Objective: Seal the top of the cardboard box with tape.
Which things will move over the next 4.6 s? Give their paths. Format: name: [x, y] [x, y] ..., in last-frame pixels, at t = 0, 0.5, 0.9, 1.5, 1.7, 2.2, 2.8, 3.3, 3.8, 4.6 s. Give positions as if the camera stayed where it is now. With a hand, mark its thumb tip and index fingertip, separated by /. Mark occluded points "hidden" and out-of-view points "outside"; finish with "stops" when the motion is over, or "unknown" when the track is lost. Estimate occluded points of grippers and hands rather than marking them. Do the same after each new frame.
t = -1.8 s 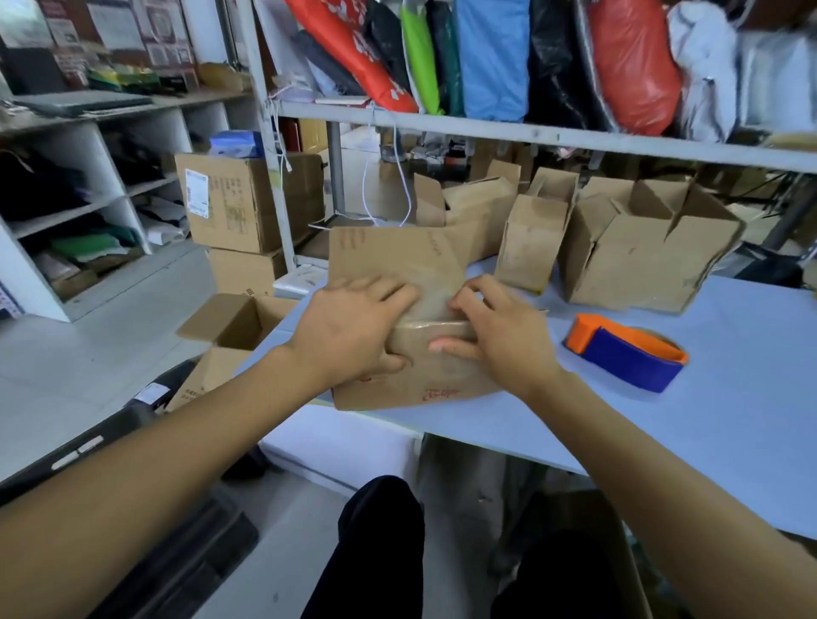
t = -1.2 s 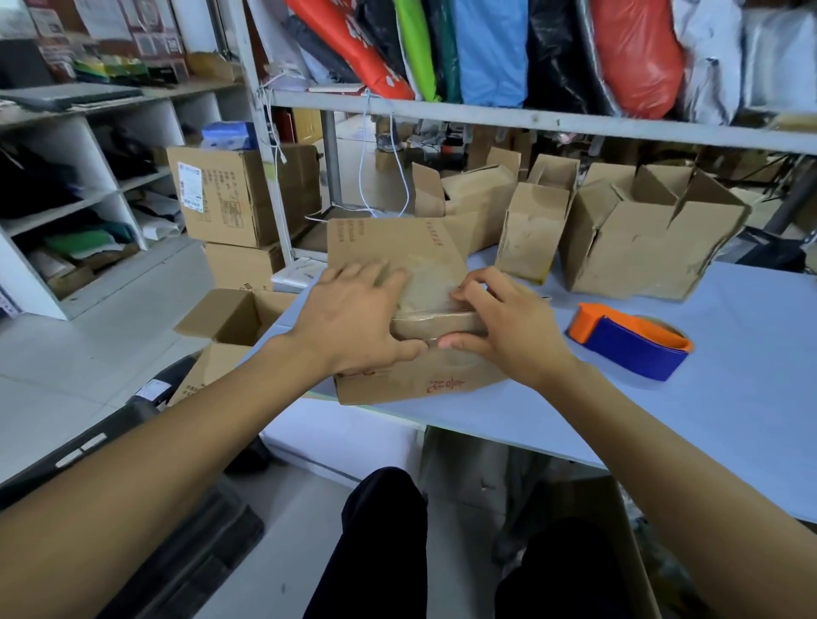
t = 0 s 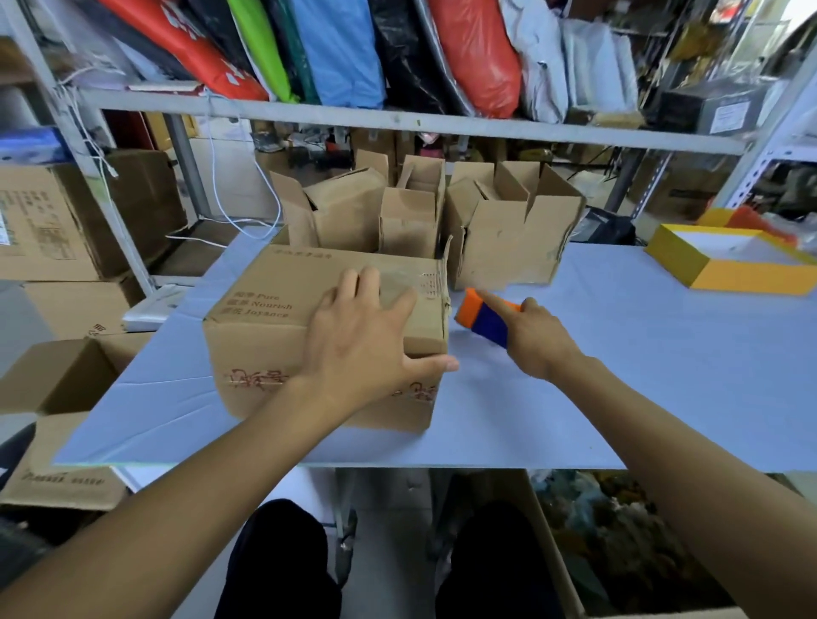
orange and blue tape dispenser: [489, 319] [497, 291] [497, 290] [494, 278] [494, 285] [515, 293] [505, 312] [507, 315] [518, 326] [528, 336]
left hand: [456, 356]/[406, 301] [455, 351]/[413, 293] [413, 243]/[425, 269] [425, 273]/[431, 275] [421, 267]/[424, 275] [391, 271]/[391, 279] [392, 289]/[359, 283] [457, 288]/[462, 259] [463, 323]/[469, 279] [453, 315]/[476, 301]
right hand: [507, 329]/[482, 284] [499, 307]/[492, 244] [504, 304]/[490, 239] [494, 297]/[470, 235] [487, 283]/[470, 239] [514, 290]/[495, 255] [500, 310]/[479, 276] [497, 312]/[480, 278] [514, 326]/[499, 290] [522, 334]/[503, 299]

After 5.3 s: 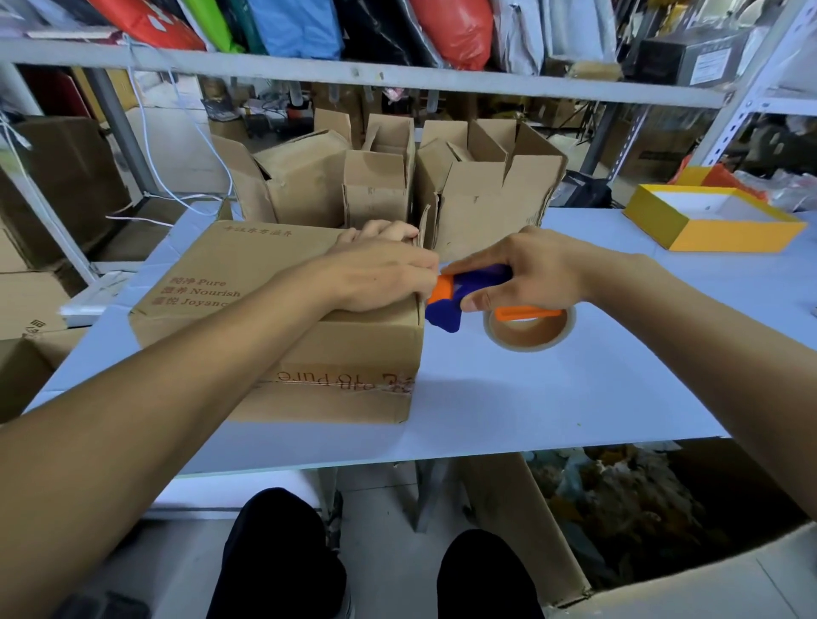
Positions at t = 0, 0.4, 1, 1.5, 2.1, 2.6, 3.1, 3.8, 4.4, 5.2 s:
cardboard box with red print: [288, 319] [291, 320] [290, 319] [288, 323] [238, 345] [159, 363] [152, 355] [134, 288] [127, 293] [159, 298]
orange and blue tape dispenser: [498, 304] [494, 300] [494, 327] [472, 310] [491, 314] stops
left hand: [425, 292]/[430, 297] [428, 294]/[449, 278] [423, 289]/[435, 287] [432, 279]/[442, 258] [342, 333]/[313, 303] [121, 354]/[160, 316] [167, 389]/[153, 294] [161, 335]/[166, 252] [164, 324]/[151, 235] [215, 322]/[167, 245]
right hand: [465, 297]/[441, 271] [455, 297]/[438, 277] [456, 312]/[446, 301] [484, 321]/[471, 282] [413, 288]/[349, 278] [154, 351]/[169, 307] [173, 369]/[182, 303] [174, 321]/[188, 251] [165, 319]/[183, 254] [198, 312]/[202, 259]

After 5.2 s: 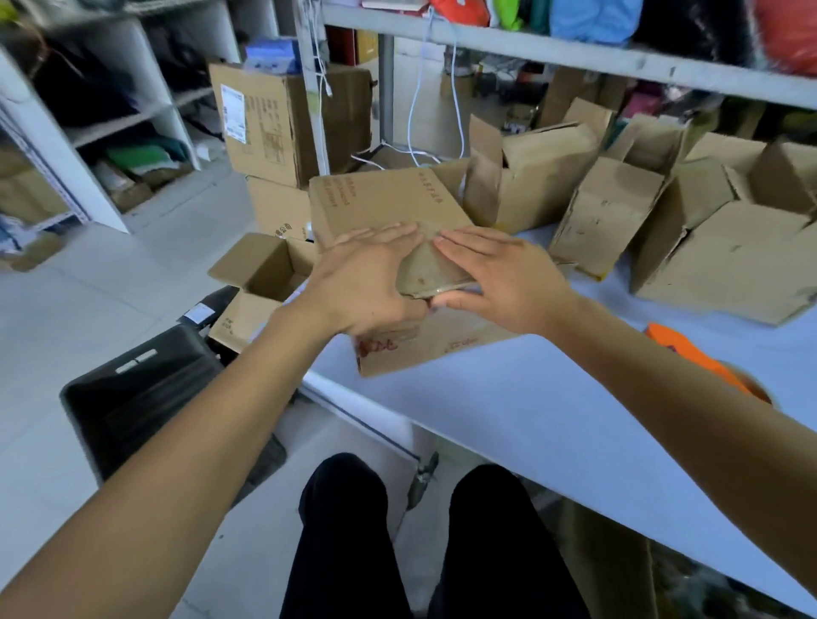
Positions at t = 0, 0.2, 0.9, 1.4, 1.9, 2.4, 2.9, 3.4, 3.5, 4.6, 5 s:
cardboard box with red print: [408, 268] [423, 274] [436, 293] [447, 323] [516, 289] [515, 284] [536, 260] [752, 212] [765, 215] [389, 170] [430, 177]
left hand: [446, 306]/[422, 222] [435, 324]/[432, 226] [457, 264]/[448, 224] [425, 256]/[391, 245] [479, 305]/[416, 191] [469, 305]/[417, 201] [488, 273]/[429, 144] [701, 225]/outside [705, 223]/[655, 11] [341, 171]/[288, 91] [371, 178]/[338, 101]
right hand: [433, 291]/[440, 240] [444, 303]/[447, 237] [492, 327]/[479, 254] [587, 338]/[569, 288] [608, 351]/[678, 240] [591, 340]/[661, 234] [636, 318]/[740, 197] outside outside [435, 181]/[483, 105] [466, 191]/[515, 131]

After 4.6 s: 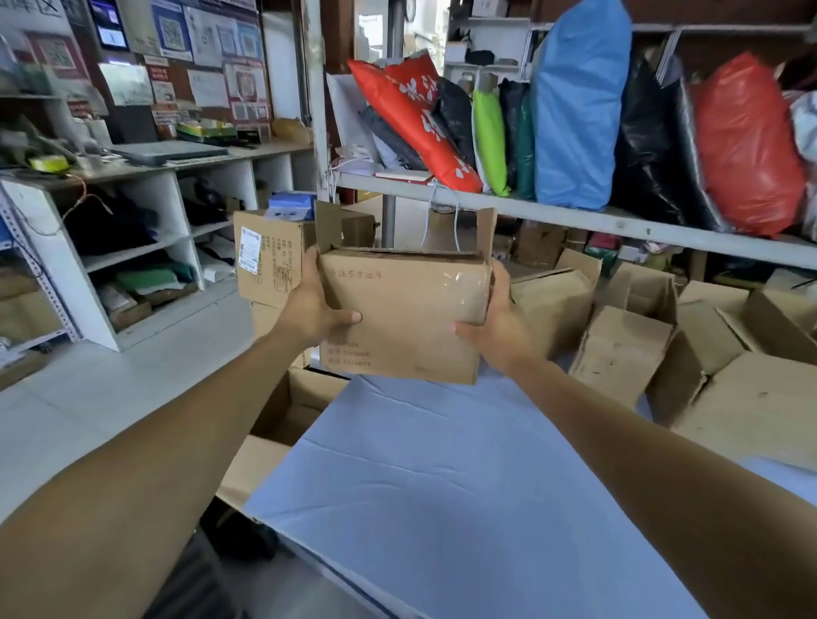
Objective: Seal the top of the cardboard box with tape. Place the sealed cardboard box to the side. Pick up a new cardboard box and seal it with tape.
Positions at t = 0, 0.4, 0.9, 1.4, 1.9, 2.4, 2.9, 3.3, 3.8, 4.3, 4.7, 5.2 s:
cardboard box with red print: [402, 310] [440, 315] [452, 307] [451, 307] [441, 306] stops
small cardboard box with yellow tape: [551, 306] [551, 306] [551, 306] [551, 306] [551, 306] [551, 306] [600, 293] [582, 290] [576, 298] [613, 317] [625, 405] [666, 565]
narrow open cardboard box: [625, 334] [625, 334] [625, 334] [625, 334] [628, 332] [630, 335] [656, 348] [661, 341] stops
left hand: [359, 316]/[315, 247] [386, 319]/[358, 253] [406, 311]/[374, 250] [426, 298]/[377, 232] [592, 361]/[585, 282] [617, 351]/[624, 280] [621, 346]/[618, 284] [596, 329]/[565, 266] [573, 327]/[554, 265] [603, 324]/[587, 258] [602, 395]/[588, 345] [693, 574]/[686, 478]
right hand: [451, 327]/[493, 261] [479, 332]/[522, 281] [492, 330]/[540, 276] [522, 337]/[554, 273] [620, 339]/[632, 290] [657, 313]/[650, 303] [670, 321]/[669, 304] [578, 278]/[573, 283] [583, 287]/[578, 284] [643, 289]/[641, 288] [661, 360]/[675, 373] [766, 491]/[740, 496]

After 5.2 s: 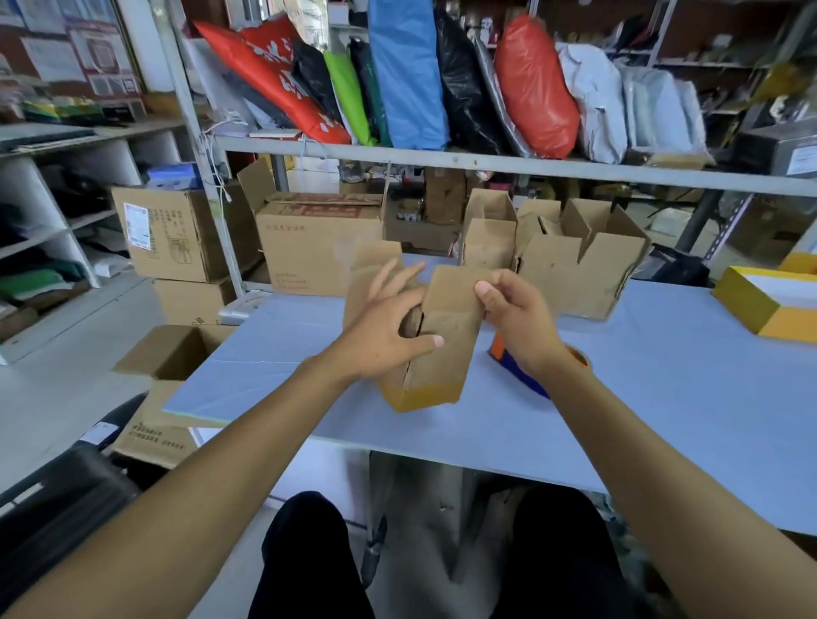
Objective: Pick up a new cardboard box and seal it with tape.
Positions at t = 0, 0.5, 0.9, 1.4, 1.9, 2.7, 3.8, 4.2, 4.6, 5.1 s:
orange and blue tape dispenser: [526, 368] [526, 368] [526, 368] [519, 355] [548, 339] [531, 338] [538, 354] [533, 361] [532, 361] [548, 366]
small cardboard box with yellow tape: [419, 332] [417, 350] [419, 351] [413, 382] [416, 383] [418, 380] [418, 380] [414, 385] [412, 378] [409, 379]
left hand: [439, 337]/[444, 293] [510, 340]/[492, 301] [502, 336]/[495, 318] [508, 347]/[478, 344] [485, 326]/[475, 328] [485, 315]/[487, 321] [437, 331]/[435, 342] [442, 341]/[415, 328] [481, 345]/[496, 317] [493, 356]/[491, 333]
right hand: [480, 287]/[469, 295] [510, 311]/[494, 323] [502, 327]/[497, 321] [533, 372]/[518, 331] [543, 352]/[555, 319] [529, 345]/[533, 294] [535, 353]/[525, 319] [530, 361]/[520, 326] [527, 361]/[518, 325] [546, 367]/[532, 333]

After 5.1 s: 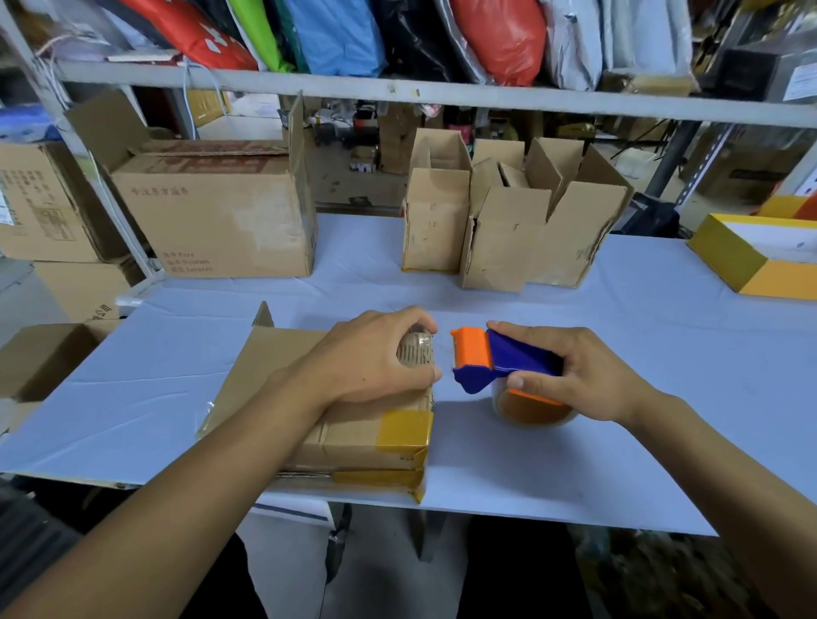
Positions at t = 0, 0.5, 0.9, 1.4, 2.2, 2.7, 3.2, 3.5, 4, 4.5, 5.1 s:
orange and blue tape dispenser: [513, 370] [515, 373] [516, 376] [500, 382] [513, 329] [481, 342] [511, 349] stops
small cardboard box with yellow tape: [325, 408] [326, 406] [327, 410] [324, 408] [327, 409] [335, 410] [352, 387] [354, 373] [343, 360] [326, 360] [327, 359]
left hand: [441, 367]/[438, 330] [439, 364]/[444, 344] [436, 364]/[444, 345] [436, 369]/[436, 362] [429, 367]/[436, 368] [441, 371]/[453, 336] [393, 414]/[389, 346] [347, 396]/[387, 338] [310, 390]/[360, 342] [352, 377]/[359, 364] [356, 377]/[361, 367]
right hand: [510, 373]/[492, 325] [506, 377]/[486, 329] [506, 380]/[485, 332] [479, 376]/[465, 334] [524, 346]/[517, 300] [498, 348]/[479, 312] [450, 339]/[425, 348] [430, 364]/[391, 341] [375, 378]/[364, 357] stops

